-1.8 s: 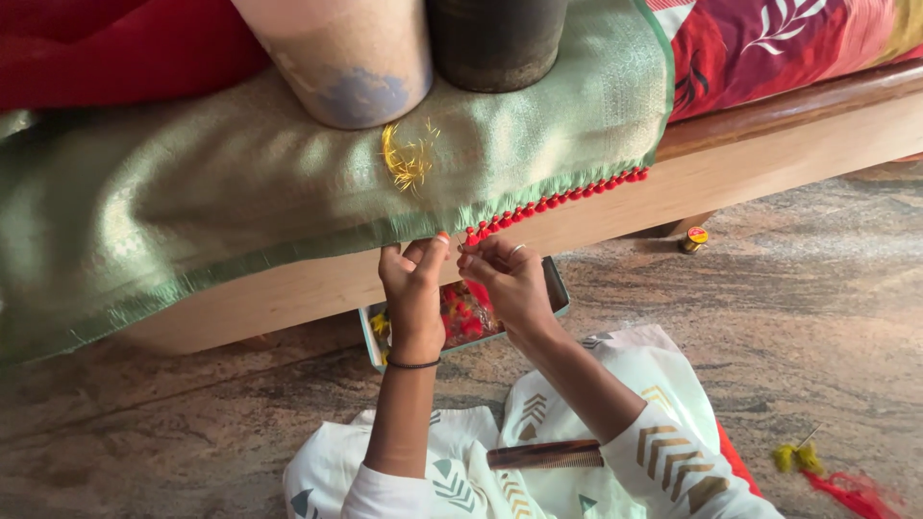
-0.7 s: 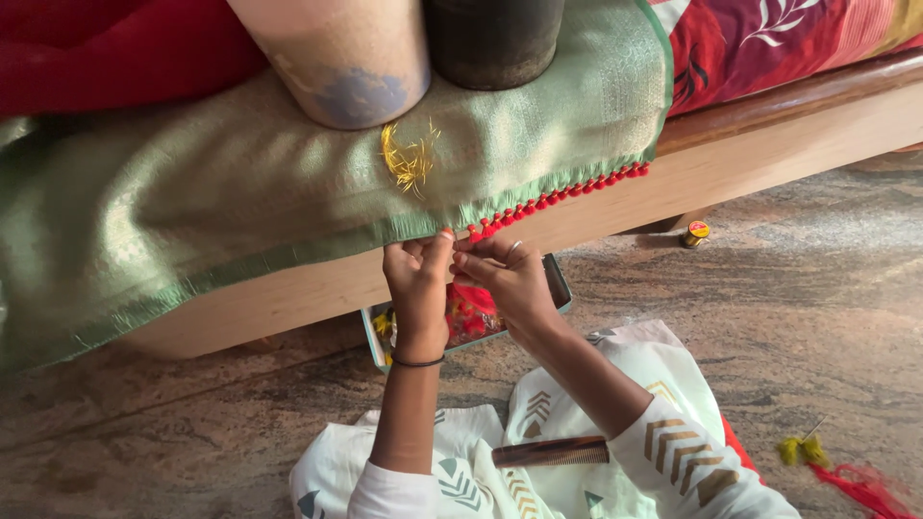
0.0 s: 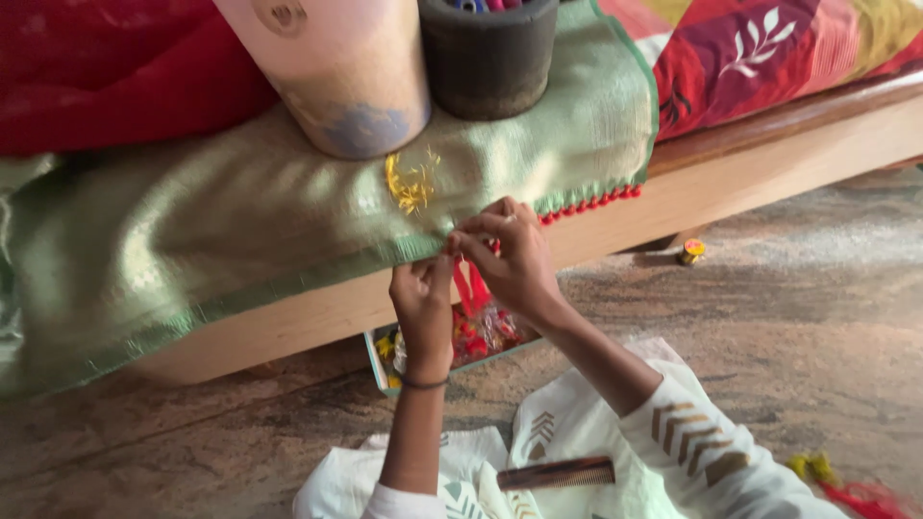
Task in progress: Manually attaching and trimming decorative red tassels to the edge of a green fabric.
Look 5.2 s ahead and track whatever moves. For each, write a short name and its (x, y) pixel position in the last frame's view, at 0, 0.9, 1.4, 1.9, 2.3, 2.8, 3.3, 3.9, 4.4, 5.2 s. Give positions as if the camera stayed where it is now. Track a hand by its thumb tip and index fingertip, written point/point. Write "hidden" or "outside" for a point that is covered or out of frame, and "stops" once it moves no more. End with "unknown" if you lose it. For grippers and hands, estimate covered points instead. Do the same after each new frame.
red thread bundle with needle: (469, 284) (464, 280) (461, 282) (459, 211) (459, 203) (472, 211) (469, 292) (463, 276) (473, 268) (460, 282)
left hand: (449, 255)/(446, 246) (450, 250)/(463, 243) (444, 260)/(460, 244) (447, 261)/(468, 245) (455, 256)/(467, 243) (462, 258)/(449, 240) (458, 258)/(444, 259) (456, 264)/(446, 269) (456, 256)/(470, 265) (446, 262)/(451, 246)
right hand: (458, 245)/(461, 236) (446, 216)/(449, 213) (450, 206)/(450, 201) (472, 109)/(474, 100) (471, 100)/(476, 95) (518, 124)/(518, 118) (487, 361)/(474, 358) (463, 244)/(456, 257) (470, 269)/(465, 267) (460, 252)/(446, 260)

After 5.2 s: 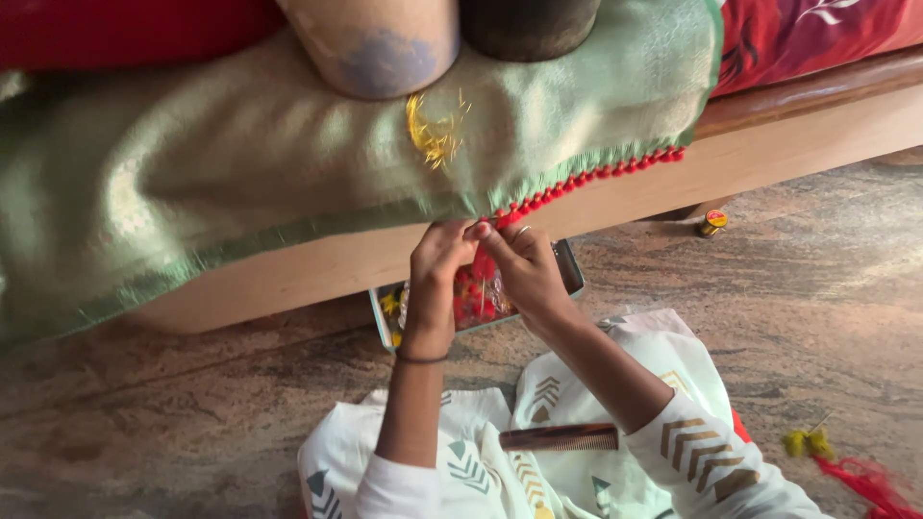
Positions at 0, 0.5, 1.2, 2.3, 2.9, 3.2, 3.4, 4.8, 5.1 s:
brown comb: (558, 438) (558, 438) hidden (558, 259) (595, 279) (588, 426) (629, 508) stops
left hand: (470, 240)/(476, 222) (472, 218)/(489, 227) (466, 217)/(475, 215) (468, 217)/(477, 216) (478, 222)/(488, 224) (479, 225)/(496, 230) (480, 233)/(495, 237) (482, 229)/(493, 232) (482, 226)/(483, 223)
right hand: (485, 229)/(468, 236) (489, 248)/(471, 243) (544, 369)/(532, 352) (563, 267)/(557, 255) (549, 253)/(528, 256) (569, 410)/(565, 407) (558, 452)/(542, 439) (489, 249)/(474, 240) (517, 203)/(517, 191)

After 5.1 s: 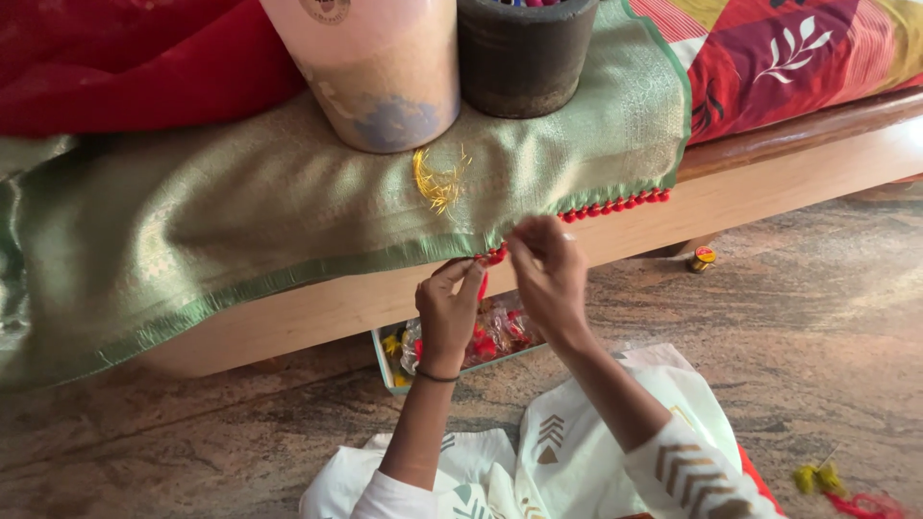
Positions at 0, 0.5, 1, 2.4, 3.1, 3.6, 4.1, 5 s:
right hand: (512, 242)/(512, 232) (473, 220)/(462, 220) (470, 220)/(462, 219) unknown

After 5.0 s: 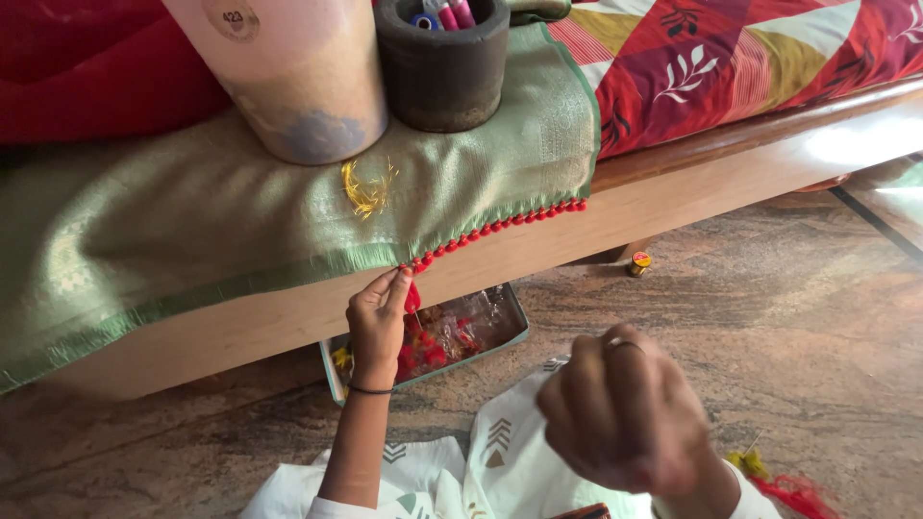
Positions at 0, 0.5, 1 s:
right hand: (655, 497)/(625, 488) outside outside

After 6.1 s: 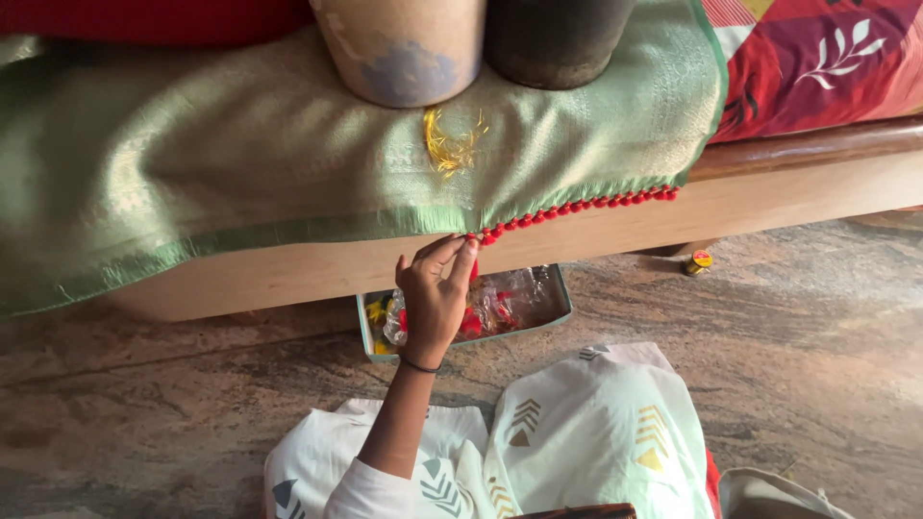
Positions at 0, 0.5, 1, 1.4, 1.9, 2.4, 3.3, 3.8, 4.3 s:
gold thread strand: hidden hidden (485, 240) (484, 234) (452, 233) (484, 250) (492, 248) (469, 235) (491, 254)

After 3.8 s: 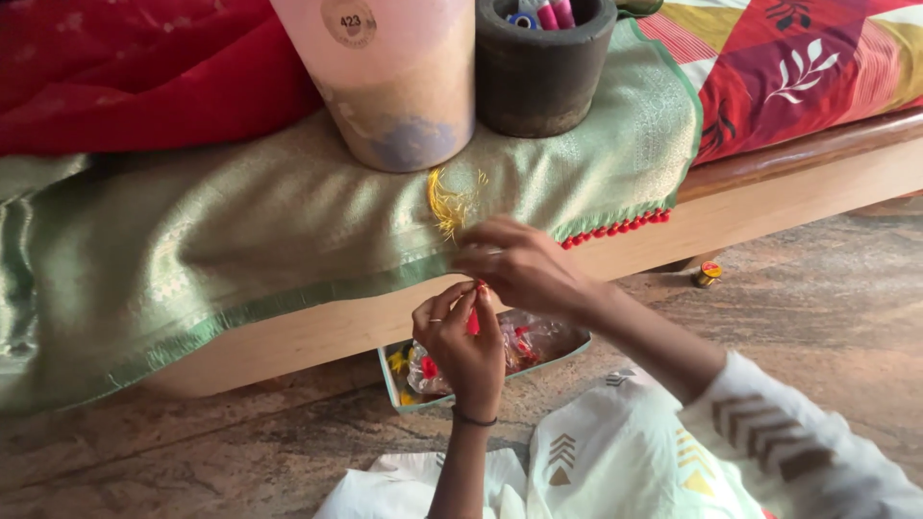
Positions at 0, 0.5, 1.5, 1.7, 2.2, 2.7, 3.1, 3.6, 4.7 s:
red thread bundle with needle: (475, 317) (495, 318) (506, 315) (502, 323) (514, 318) (504, 316) (508, 314) (510, 317) (507, 328)
gold thread strand: (475, 280) (499, 293) (499, 288) (493, 294) (498, 289) (494, 292) (462, 339) (463, 338) (509, 295)
left hand: (484, 295)/(480, 287) (483, 295)/(494, 290) (495, 296)/(501, 294) (493, 300)/(502, 300) (507, 292)/(501, 292) (496, 295)/(500, 300) (501, 295)/(501, 301) (503, 292)/(499, 299) (505, 300)/(505, 297)
right hand: (478, 274)/(468, 270) (517, 291)/(510, 286) (512, 294)/(503, 279) (513, 293)/(505, 284) (526, 303)/(505, 286) (520, 265)/(519, 263) (507, 267)/(508, 268) (516, 286)/(507, 287) (519, 301)/(516, 297)

